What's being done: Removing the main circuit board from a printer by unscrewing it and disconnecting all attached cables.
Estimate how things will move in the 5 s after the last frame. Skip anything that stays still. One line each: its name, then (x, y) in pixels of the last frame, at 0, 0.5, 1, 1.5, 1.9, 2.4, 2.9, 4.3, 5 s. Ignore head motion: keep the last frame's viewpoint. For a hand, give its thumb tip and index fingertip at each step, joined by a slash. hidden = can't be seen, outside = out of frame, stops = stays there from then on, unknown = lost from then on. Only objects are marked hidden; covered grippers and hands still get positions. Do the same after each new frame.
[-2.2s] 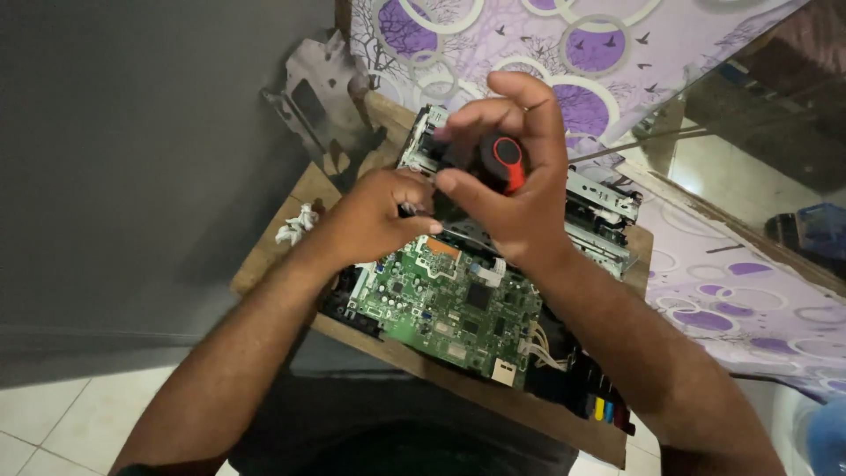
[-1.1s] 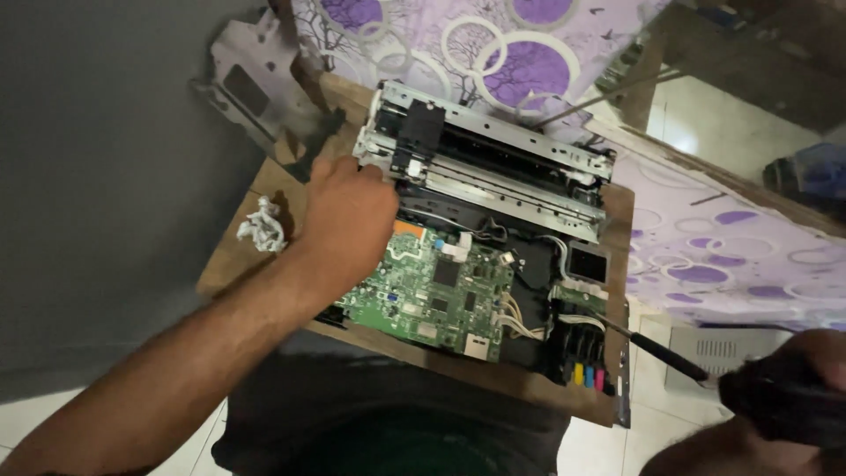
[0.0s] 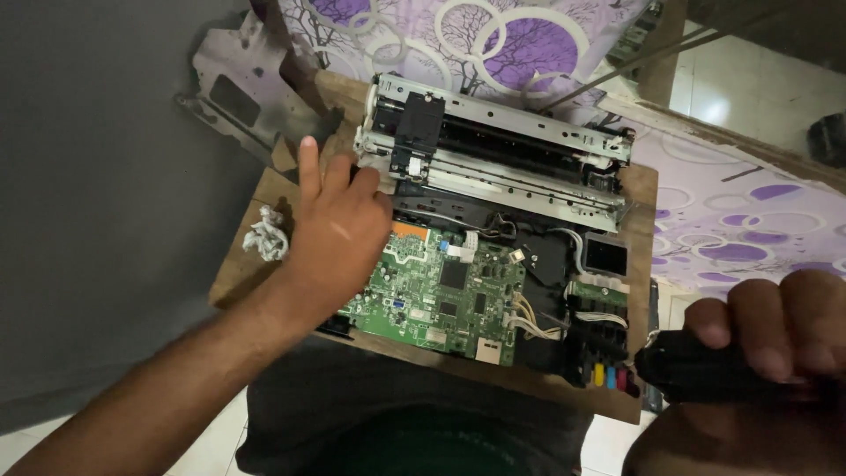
black and red multi-bit screwdriver: (734, 368) (723, 361) (721, 353) (716, 346) (774, 362) (821, 367) (407, 152) (318, 140) (304, 145)
left hand: (349, 215)/(367, 224) (371, 229)/(371, 215) (378, 223)/(377, 225) (385, 227)/(380, 218) (527, 257)/(520, 258) (561, 262)/(573, 261) (390, 209)/(337, 230) (356, 205)/(335, 226) (351, 206)/(298, 222)
right hand: outside/(843, 382) (827, 361)/(821, 365) (826, 348)/(823, 345) (816, 343)/(823, 303) outside outside (339, 136)/(392, 96) (269, 136)/(297, 101) (262, 162)/(278, 132)

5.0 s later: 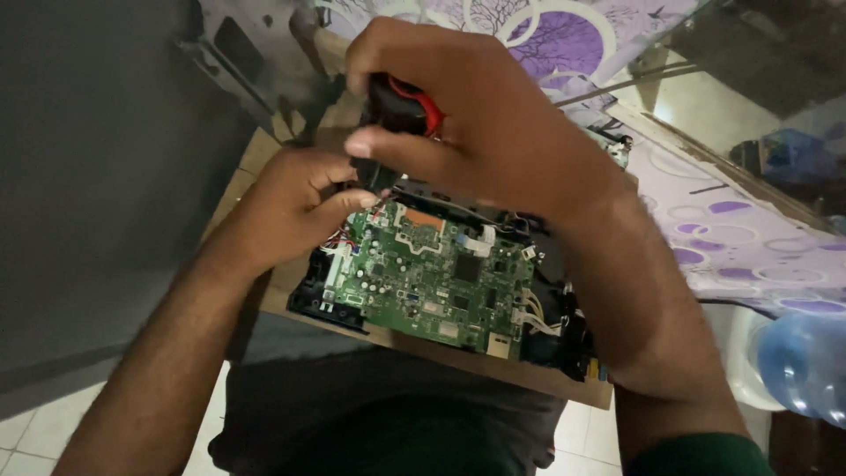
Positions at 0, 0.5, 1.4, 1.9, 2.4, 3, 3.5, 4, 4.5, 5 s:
black and red multi-bit screwdriver: (393, 130) (375, 148) (355, 140) (383, 111) (402, 113) (413, 130) (427, 137) (535, 111) hidden hidden
left hand: (376, 193)/(319, 206) (387, 191)/(315, 201) (406, 206)/(392, 161) (382, 199)/(384, 194) (394, 200)/(386, 169) (400, 201)/(384, 200) (409, 208)/(386, 185) (355, 221)/(366, 203) (366, 222)/(353, 220) (330, 215)/(347, 212)
right hand: (350, 146)/(355, 110) (343, 214)/(307, 96) (361, 173)/(342, 110) (387, 100)/(378, 55) (368, 107)/(381, 53) (354, 149)/(390, 23) (356, 155)/(415, 46) (527, 76)/(575, 32) unknown

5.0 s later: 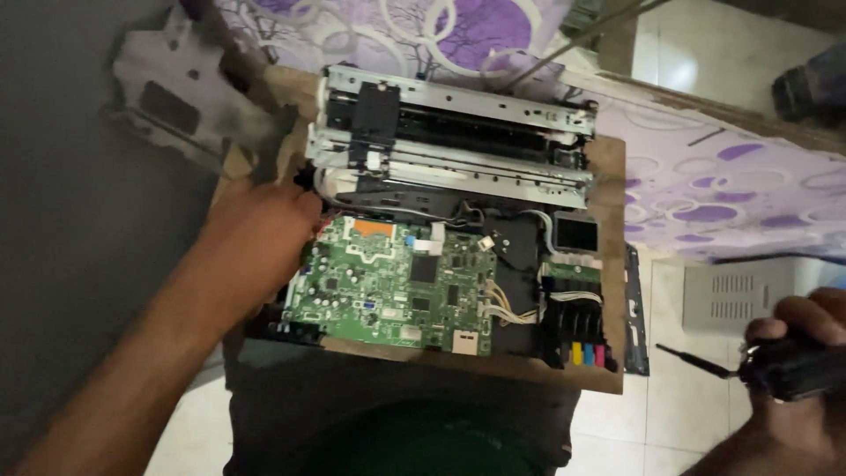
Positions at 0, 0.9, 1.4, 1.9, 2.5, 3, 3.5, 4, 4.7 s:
black and red multi-bit screwdriver: hidden (732, 338) (711, 333) stops
left hand: (287, 235)/(304, 229) (265, 245)/(300, 236) (279, 227)/(294, 235) (271, 230)/(302, 224) (312, 238)/(322, 233) (292, 233)/(314, 224) (300, 244)/(315, 229) (305, 249)/(308, 223) (293, 235)/(313, 221)

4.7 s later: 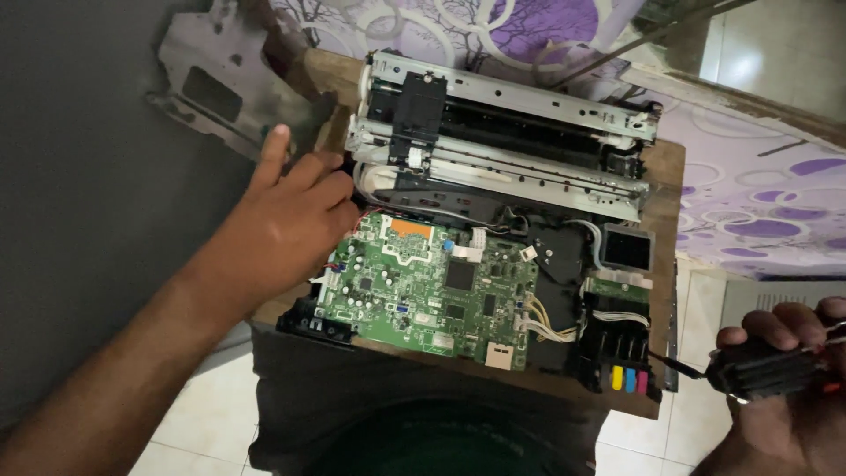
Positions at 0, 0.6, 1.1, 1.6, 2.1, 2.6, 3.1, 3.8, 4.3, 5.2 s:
black and red multi-bit screwdriver: (773, 369) (766, 369) (766, 368) (766, 365) (765, 366) (761, 367) (793, 376) outside outside (466, 420)
white and yellow cable bundle with connectors: (546, 327) (546, 327) (546, 327) (546, 327) (546, 327) (546, 327) (546, 327) (546, 327) (546, 327) (533, 306)
left hand: (330, 229)/(351, 216) (322, 243)/(356, 222) (322, 236)/(351, 219) (338, 237)/(345, 217) (336, 245)/(351, 216) (337, 246)/(356, 237) (340, 239)/(340, 237) (545, 247)/(524, 252) outside/(680, 448) (457, 454)/(473, 324)
right hand: outside/(839, 311) (838, 347)/(834, 316) (838, 350)/(834, 323) (839, 339)/(832, 310) (840, 338)/(829, 309) (836, 335)/(824, 312) (843, 364)/(827, 323) outside outside/(781, 413) (532, 303)/(531, 289)

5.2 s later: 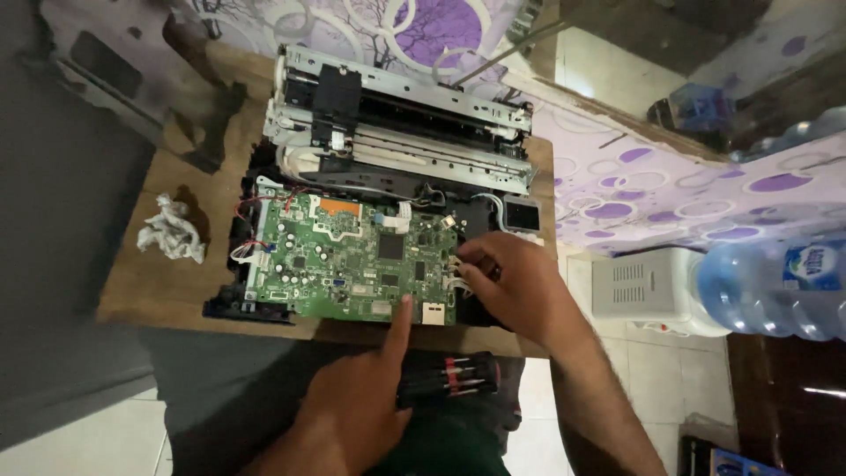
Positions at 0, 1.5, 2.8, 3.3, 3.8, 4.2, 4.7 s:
left hand: (413, 419)/(412, 298) (390, 354)/(397, 295) (414, 344)/(434, 272) (416, 338)/(434, 273) (419, 337)/(434, 270) (417, 342)/(434, 270) (424, 340)/(438, 268)
right hand: (464, 267)/(460, 257) (465, 259)/(469, 270) (455, 255)/(474, 277) (451, 268)/(470, 290) (456, 280)/(469, 280) (449, 285)/(451, 288) (446, 277)/(467, 288)

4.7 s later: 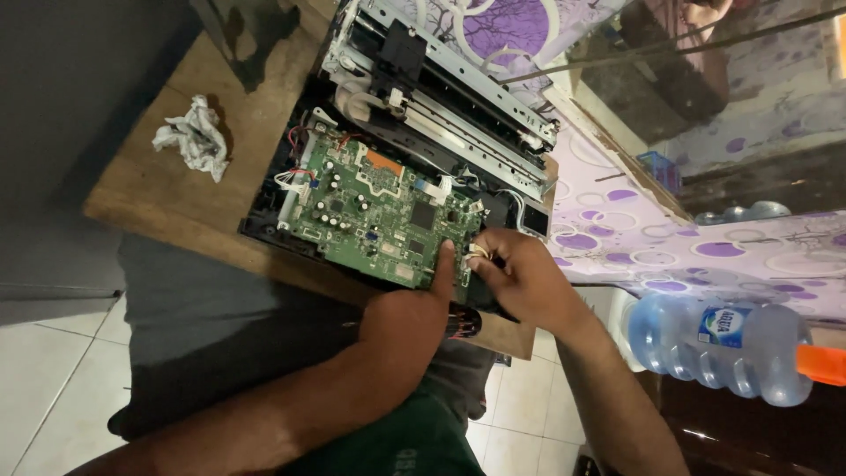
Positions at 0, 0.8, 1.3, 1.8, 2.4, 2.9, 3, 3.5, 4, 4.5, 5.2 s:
black and red multi-bit screwdriver: (460, 323) (460, 323) (460, 323) (460, 323) (460, 323) (460, 323) (460, 323) (465, 424) (512, 429) (497, 404) (703, 378)
white and yellow cable bundle with connectors: (478, 254) (500, 247) (493, 251) (485, 255) (485, 252) (505, 292) (511, 295) (495, 302) (511, 278) stops
left hand: (415, 318)/(448, 251) (414, 313)/(447, 251) (413, 315)/(447, 251) (420, 315)/(448, 249) (421, 311)/(450, 248) (411, 318)/(450, 251) (405, 334)/(452, 266) (419, 451)/(434, 397) (463, 451)/(475, 411) (432, 424)/(455, 376) (471, 424)/(479, 410)
right hand: (470, 257)/(490, 272) (496, 256)/(500, 233) (474, 263)/(493, 276) (483, 263)/(482, 282) (483, 258)/(487, 282) (495, 287)/(492, 291) (496, 302)/(496, 294) (472, 342)/(478, 300) (509, 286)/(521, 256) (599, 379)/(568, 330) (654, 403)/(639, 346)

